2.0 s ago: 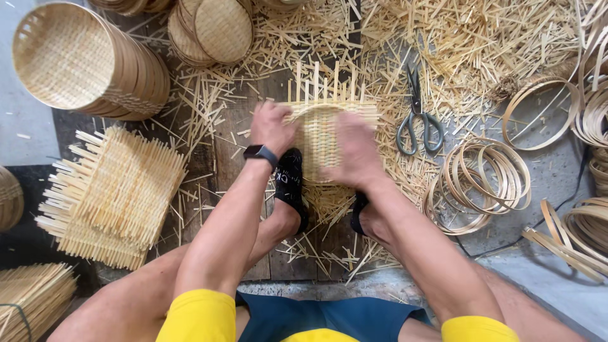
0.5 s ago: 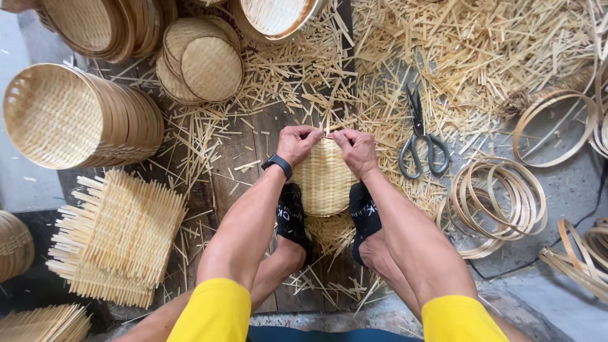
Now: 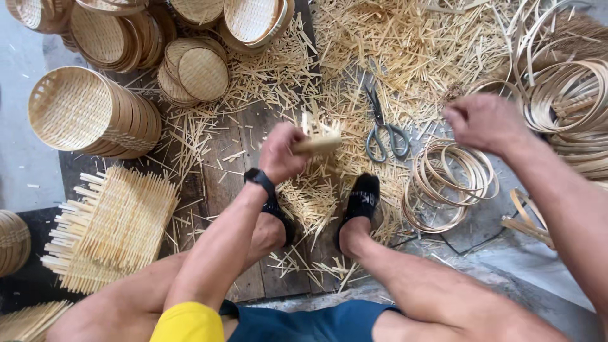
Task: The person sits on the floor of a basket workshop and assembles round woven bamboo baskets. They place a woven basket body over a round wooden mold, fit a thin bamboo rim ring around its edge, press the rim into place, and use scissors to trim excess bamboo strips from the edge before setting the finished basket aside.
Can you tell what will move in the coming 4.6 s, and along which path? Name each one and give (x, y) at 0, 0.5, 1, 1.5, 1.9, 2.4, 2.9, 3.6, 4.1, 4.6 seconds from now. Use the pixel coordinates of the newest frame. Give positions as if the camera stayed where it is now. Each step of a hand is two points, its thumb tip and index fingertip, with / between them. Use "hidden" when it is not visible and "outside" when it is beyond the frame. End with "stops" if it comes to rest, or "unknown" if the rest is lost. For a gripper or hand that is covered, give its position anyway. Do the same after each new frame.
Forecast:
large metal scissors: (382, 128) (377, 129) (400, 192) (375, 149) (343, 172) (350, 165) (352, 158) stops
woven bamboo basket body: (315, 144) (324, 162) (294, 146) (293, 142) (293, 141) (295, 142) (291, 141) (293, 141) (283, 145) (281, 144)
thin bamboo rim ring: (316, 144) (297, 168) stops
left hand: (306, 150)/(300, 141) (314, 178)/(283, 149) (310, 186)/(304, 145) (317, 179)/(292, 146) (316, 179)/(292, 143) (323, 182)/(306, 146) (316, 187)/(311, 148) (320, 185)/(309, 144) (314, 186)/(306, 146) (311, 189)/(308, 148)
right hand: (444, 118)/(448, 119) (371, 156)/(390, 142) (404, 209)/(407, 201) (366, 161)/(376, 166) (335, 185)/(344, 198) (362, 172)/(372, 167) (367, 159)/(374, 156) (359, 157)/(368, 150) (364, 157)/(369, 153) (365, 159)/(372, 157)

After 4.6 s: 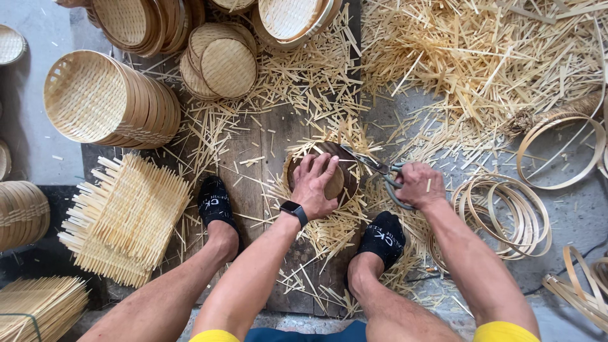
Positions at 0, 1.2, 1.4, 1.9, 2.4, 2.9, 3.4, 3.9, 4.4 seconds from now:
large metal scissors: (382, 170) (379, 163) (375, 162) (372, 163) (376, 163) (420, 156) stops
round dark wooden mold: (326, 176) (325, 173) (325, 173) (327, 176) (326, 178) (327, 187) (329, 191) (329, 188) (331, 181)
woven bamboo basket body: (306, 150) (318, 142) (321, 144) hidden hidden hidden hidden hidden hidden
thin bamboo rim ring: (322, 176) (322, 173) (322, 173) (324, 175) (323, 177) (327, 186) (330, 189) (330, 189) (332, 182)
left hand: (332, 204)/(336, 159) (327, 204)/(332, 157) (336, 196)/(338, 158) (338, 197)/(336, 155) (328, 209)/(344, 173) (325, 152)/(318, 147) (332, 152)/(325, 149) (305, 177)/(297, 174) (322, 208)/(322, 204)
right hand: (398, 176)/(407, 175) (393, 169)/(407, 168) (383, 175)/(402, 164) (388, 172)/(398, 167) (392, 170)/(400, 170) (370, 183)/(376, 174) (360, 183)/(366, 182) (363, 194)/(365, 192) (356, 204)/(358, 206)

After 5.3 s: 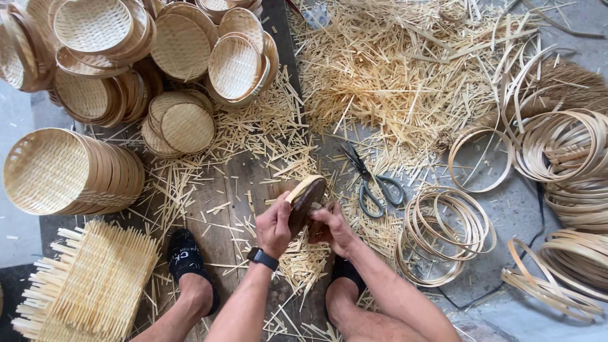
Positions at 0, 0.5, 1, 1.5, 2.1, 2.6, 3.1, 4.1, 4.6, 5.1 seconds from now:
round dark wooden mold: (309, 207) (348, 220) (362, 193) (372, 185) (372, 185) (372, 185) (372, 185) (333, 192) (290, 203) (293, 202)
woven bamboo basket body: (302, 193) (269, 196) (270, 194) (297, 213) (297, 211) (109, 136) (40, 158) (48, 161) stops
thin bamboo rim ring: (304, 195) (269, 196) (270, 194) (298, 213) (298, 211) (111, 135) (43, 157) (48, 158) stops
woven bamboo mat: (109, 276) (109, 276) (109, 276) (109, 276) (109, 276) (109, 276) (109, 276) (109, 276) (109, 276) (94, 272)
left hand: (284, 205)/(285, 194) (242, 172)/(235, 172) (290, 226)/(293, 209) (292, 259)/(305, 240) (299, 255)/(307, 238) (136, 182)/(144, 172) (85, 190)/(87, 180) (279, 185)/(280, 181) (185, 208)/(184, 196) (123, 260)/(122, 255)
right hand: (314, 212)/(310, 203) (372, 217)/(348, 214) (354, 207)/(380, 175) (329, 208)/(328, 205) (343, 199)/(336, 205) (342, 216)/(339, 216) (343, 215)/(340, 216) (359, 186)/(348, 173) (321, 197)/(319, 199) (337, 203)/(332, 208)

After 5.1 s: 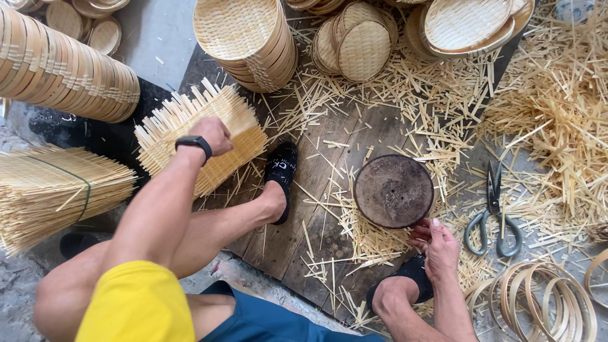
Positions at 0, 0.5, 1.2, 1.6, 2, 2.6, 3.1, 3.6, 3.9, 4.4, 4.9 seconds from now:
woven bamboo mat: (209, 141) (402, 197) (392, 203) (403, 207) stops
thin bamboo rim ring: hidden hidden hidden (552, 341) (506, 273) (449, 324) (432, 250) (423, 229) (422, 202) (408, 212) (390, 199)
left hand: (230, 145)/(230, 139) (384, 243)/(399, 231) (347, 189)/(336, 173) (325, 161)/(306, 141) (446, 200)/(450, 192) (447, 182)/(447, 249) (426, 163)/(429, 197) (407, 160)/(387, 174) (387, 143)/(383, 159) (382, 150)/(381, 166) (359, 175)/(359, 168)
right hand: (435, 221)/(423, 222) (441, 213)/(432, 208) (422, 222)/(433, 216) (517, 338)/(533, 339) outside (445, 258)/(457, 247) (461, 211)/(475, 199) (489, 211)/(481, 237) (508, 212)/(471, 219) (480, 210)/(457, 221) (428, 212)/(433, 205)

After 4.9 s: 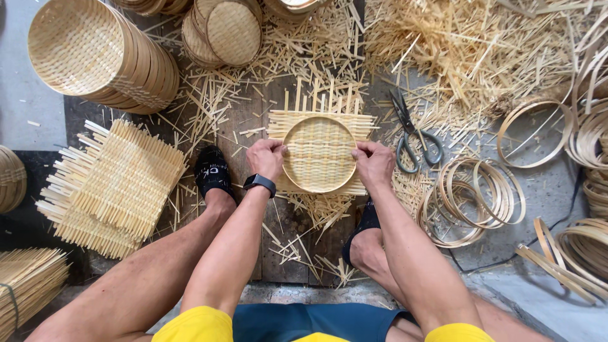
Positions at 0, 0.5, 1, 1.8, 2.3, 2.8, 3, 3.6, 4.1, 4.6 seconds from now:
large metal scissors: (411, 134) (411, 134) (411, 134) (411, 134) (411, 134) (411, 134) (411, 134) (414, 132) (409, 145) (380, 150)
round dark wooden mold: hidden hidden hidden hidden hidden hidden hidden (312, 166) (304, 157) (311, 152)
woven bamboo mat: (319, 150) (319, 150) (319, 150) (328, 146) (319, 148) (319, 151) (323, 154) (342, 143) (310, 121) (307, 117)
thin bamboo rim ring: (319, 154) (317, 152) (320, 153) (325, 156) (321, 158) (320, 159) (323, 158) (313, 167) (305, 156) (307, 154)
left hand: (283, 144)/(280, 139) (282, 145)/(279, 140) (287, 144)/(283, 138) (320, 118)/(321, 113) (317, 122)/(316, 119) (318, 115)/(315, 113) (328, 132)/(314, 113) (299, 205)/(305, 200) (284, 188)/(290, 181) (328, 171)/(310, 128)
right hand: (355, 150)/(356, 142) (353, 147)/(356, 140) (356, 147)/(360, 140) (305, 177)/(300, 148) (319, 129)/(324, 109) (336, 114)/(330, 119) (380, 103)/(378, 114) (406, 163)/(420, 149) (398, 170)/(407, 162) (378, 166)/(395, 151)

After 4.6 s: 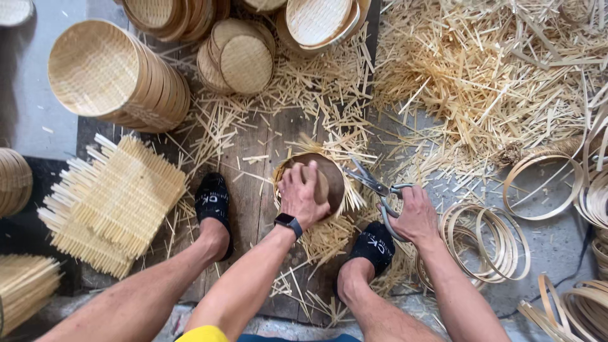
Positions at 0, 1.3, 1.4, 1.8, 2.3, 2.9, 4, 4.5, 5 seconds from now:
large metal scissors: (383, 193) (369, 184) (370, 186) (369, 185) (377, 184) (366, 181) (361, 179) (360, 179) (364, 186)
round dark wooden mold: (313, 185) (324, 198) (320, 194) (321, 196) (322, 193) (324, 193) (321, 194) (319, 192) (318, 198)
woven bamboo mat: (312, 155) (321, 169) (320, 165) (318, 165) (318, 164) (318, 165) hidden hidden hidden
thin bamboo rim ring: (310, 187) (322, 199) (318, 194) (319, 195) (319, 193) (321, 193) (319, 192) stops
left hand: (329, 205)/(314, 162) (325, 222)/(340, 181) (333, 218)/(328, 172) (333, 217)/(334, 177) (335, 216)/(328, 172) (341, 216)/(335, 174) (330, 217)/(333, 174) (328, 213)/(331, 177) (315, 222)/(337, 195)
right hand: (380, 206)/(399, 191) (385, 195)/(393, 191) (389, 193)/(397, 193) (387, 191)/(394, 188) (387, 193)/(399, 190) (376, 195)/(394, 188) (377, 195)/(390, 186) (371, 190)/(386, 185) (379, 187)/(389, 188)

